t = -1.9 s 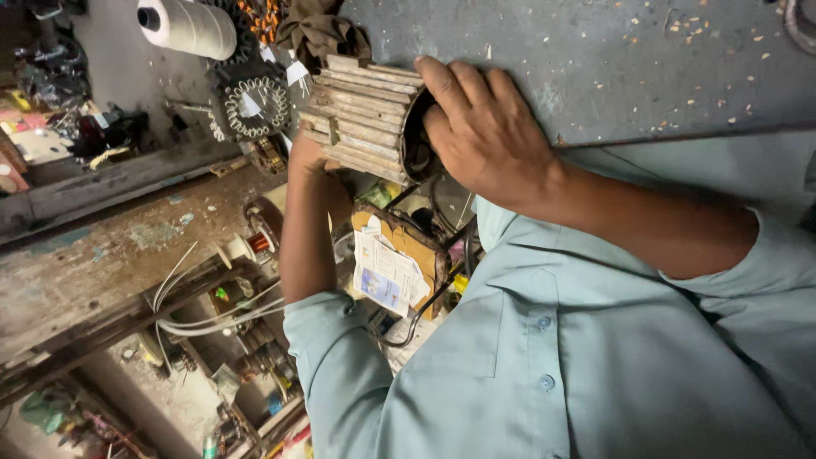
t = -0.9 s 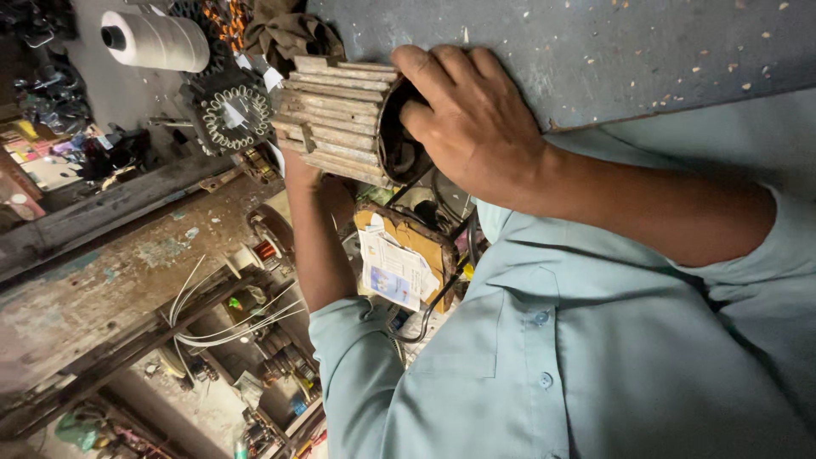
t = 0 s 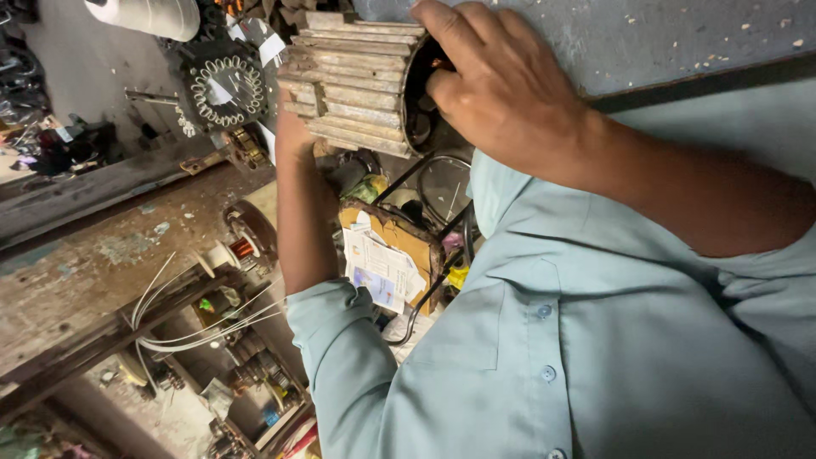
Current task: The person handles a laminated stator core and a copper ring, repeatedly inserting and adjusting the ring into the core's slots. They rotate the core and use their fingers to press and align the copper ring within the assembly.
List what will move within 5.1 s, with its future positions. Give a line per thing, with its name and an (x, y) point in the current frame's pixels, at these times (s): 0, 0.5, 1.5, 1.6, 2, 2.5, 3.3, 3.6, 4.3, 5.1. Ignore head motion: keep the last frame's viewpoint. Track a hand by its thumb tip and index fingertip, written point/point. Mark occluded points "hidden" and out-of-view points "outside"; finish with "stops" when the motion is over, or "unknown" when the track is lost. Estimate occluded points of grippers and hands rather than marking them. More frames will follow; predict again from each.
ribbed metal stator housing: (357, 84) (378, 67) (395, 56) (397, 55) (394, 57) (390, 59) (385, 72) (366, 85) (347, 93) (398, 50)
left hand: (335, 85)/(329, 56) (368, 76)/(361, 26) (375, 65)/(366, 52) (373, 63)/(359, 42) (367, 77)/(358, 72) (373, 72)/(367, 64) (355, 97)/(351, 82) (341, 94)/(336, 72) (306, 91)/(286, 62) (334, 78)/(337, 61)
right hand: (452, 98)/(474, 91) (459, 92)/(468, 83) (469, 72)/(475, 53) (462, 71)/(472, 50) (451, 73)/(446, 47) (444, 73)/(449, 44) (456, 82)/(465, 68) (452, 88)/(466, 79) (438, 97)/(453, 84) (505, 82)/(475, 66)

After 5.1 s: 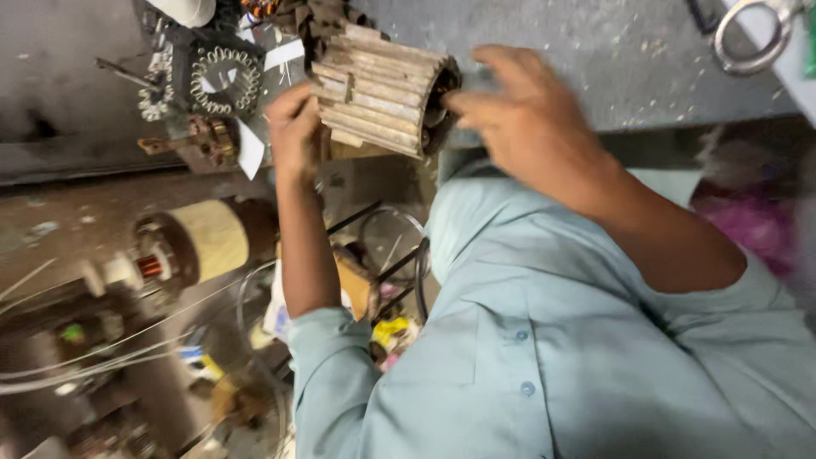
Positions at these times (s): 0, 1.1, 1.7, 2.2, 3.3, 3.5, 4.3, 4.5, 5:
white insulation paper strip: hidden (522, 194) (516, 213) hidden hidden hidden hidden hidden hidden
left hand: (324, 101)/(329, 89) (508, 199)/(513, 179) (487, 224)/(486, 215) (334, 101)/(329, 77) (375, 96)/(370, 36) (375, 104)/(377, 55) (372, 88)/(381, 49) (371, 90)/(381, 50) (363, 88)/(351, 35)
right hand: (481, 123)/(462, 106) (514, 209)/(516, 181) (502, 224)/(500, 210) (456, 122)/(451, 116) (448, 121)/(449, 113) (451, 121)/(451, 115) (463, 117)/(452, 106) (463, 123)/(450, 111) (449, 120)/(456, 103)

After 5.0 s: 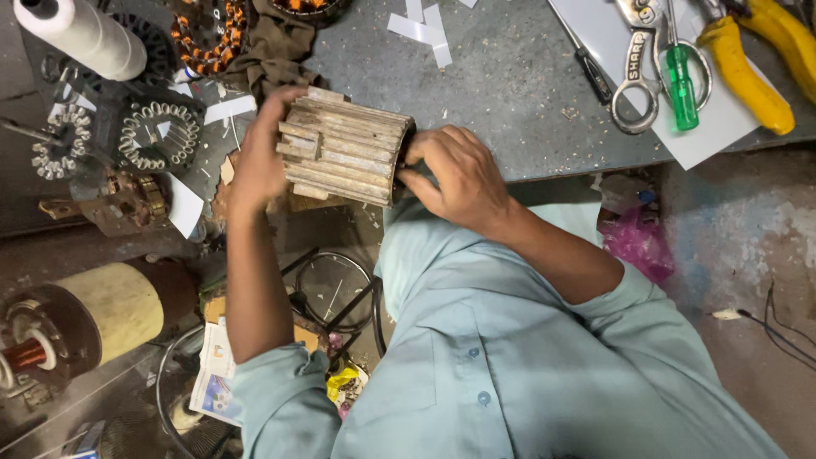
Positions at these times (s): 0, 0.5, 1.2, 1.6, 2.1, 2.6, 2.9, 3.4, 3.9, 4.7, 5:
ribbed metal stator housing: (344, 149) (349, 144) (366, 156) (366, 148) (365, 145) (373, 145) stops
left hand: (314, 146)/(301, 98) (325, 157)/(323, 140) (331, 178)/(337, 157) (335, 168)/(340, 146) (344, 162)/(346, 141) (349, 159)/(351, 139) (348, 161)/(350, 142) (351, 160)/(350, 142) (349, 158)/(350, 141) stops
right hand: (406, 176)/(412, 161) (401, 180)/(394, 168) (413, 167)/(406, 151) (421, 161)/(425, 151) (426, 176)/(426, 167) (454, 157)/(455, 143) (458, 156)/(457, 147) (454, 154)/(449, 140) (466, 147)/(466, 142) (454, 171)/(456, 146) (457, 164)/(457, 156)

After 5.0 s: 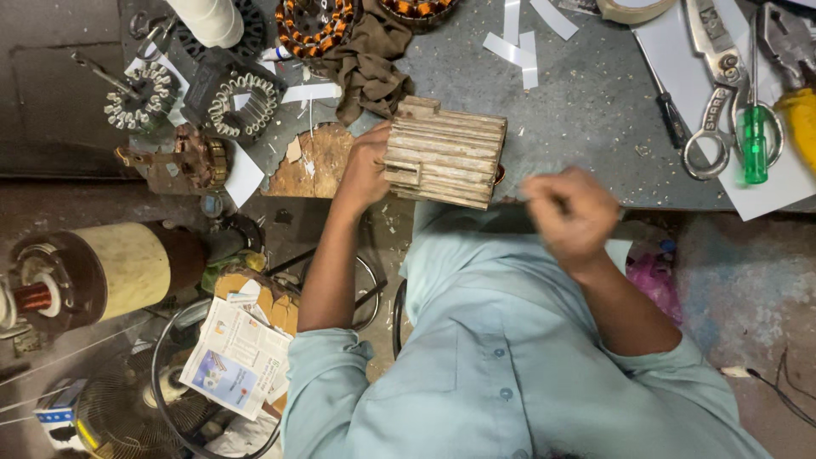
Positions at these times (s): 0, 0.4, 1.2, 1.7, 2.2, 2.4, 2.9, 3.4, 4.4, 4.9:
ribbed metal stator housing: (445, 154) (437, 154) (437, 155) (437, 155) (439, 157) (432, 159) (408, 164) (405, 164) (430, 155) (432, 155)
left hand: (413, 161)/(419, 146) (410, 171)/(415, 155) (409, 166)/(414, 155) (412, 166)/(416, 153) (408, 162)/(416, 149) (402, 168)/(407, 157) (371, 156)/(375, 148) (372, 166)/(371, 146) (395, 167)/(399, 139) (410, 161)/(414, 135)
right hand: (526, 186)/(528, 179) (511, 159)/(505, 151) (491, 168)/(485, 160) (507, 158)/(516, 151) unknown

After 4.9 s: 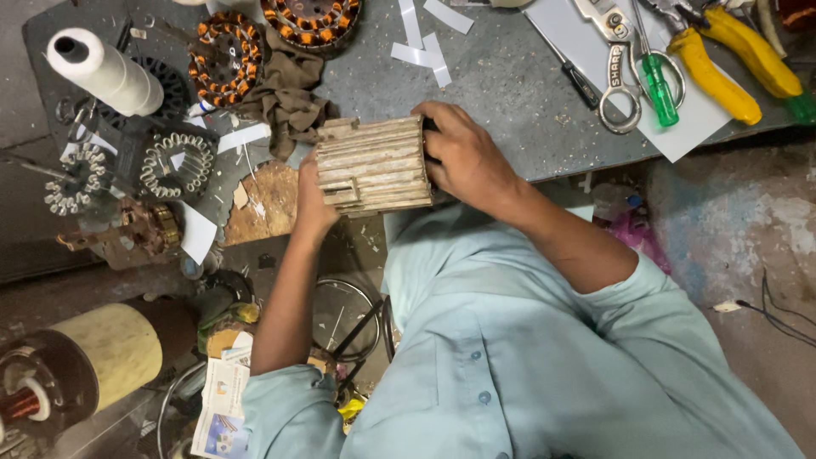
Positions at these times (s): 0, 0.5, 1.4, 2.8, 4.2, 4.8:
left hand: (357, 176)/(354, 149) (347, 181)/(343, 155) (347, 159)/(349, 136) (350, 176)/(350, 151) stops

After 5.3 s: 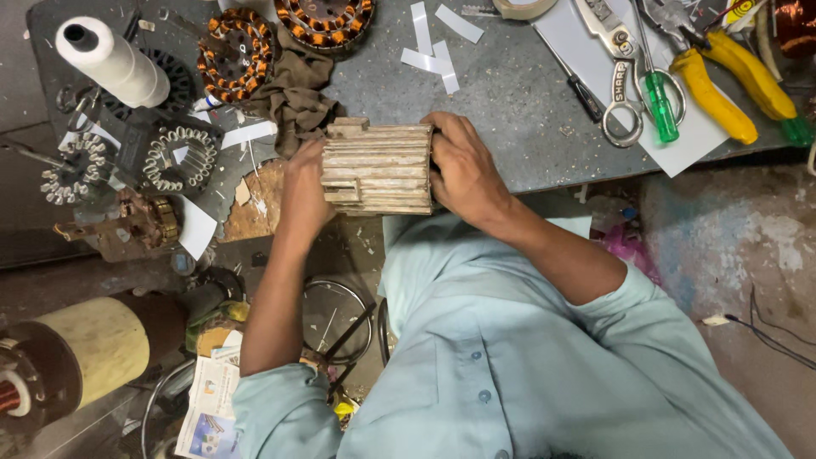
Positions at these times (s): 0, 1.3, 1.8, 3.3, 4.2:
ribbed metal stator housing: (377, 167) (375, 177) (373, 177) (339, 190) (320, 203)
green-handled screwdriver: (658, 96) (658, 96) (658, 96) (487, 199) hidden
left hand: (347, 183)/(344, 150) (342, 175)/(347, 153) (338, 178)/(342, 152) (312, 185)/(293, 149) (304, 191)/(277, 160)
right hand: (429, 166)/(421, 138) (425, 183)/(422, 159) (423, 187)/(425, 170) (506, 212)/(494, 191) (473, 210)/(465, 203)

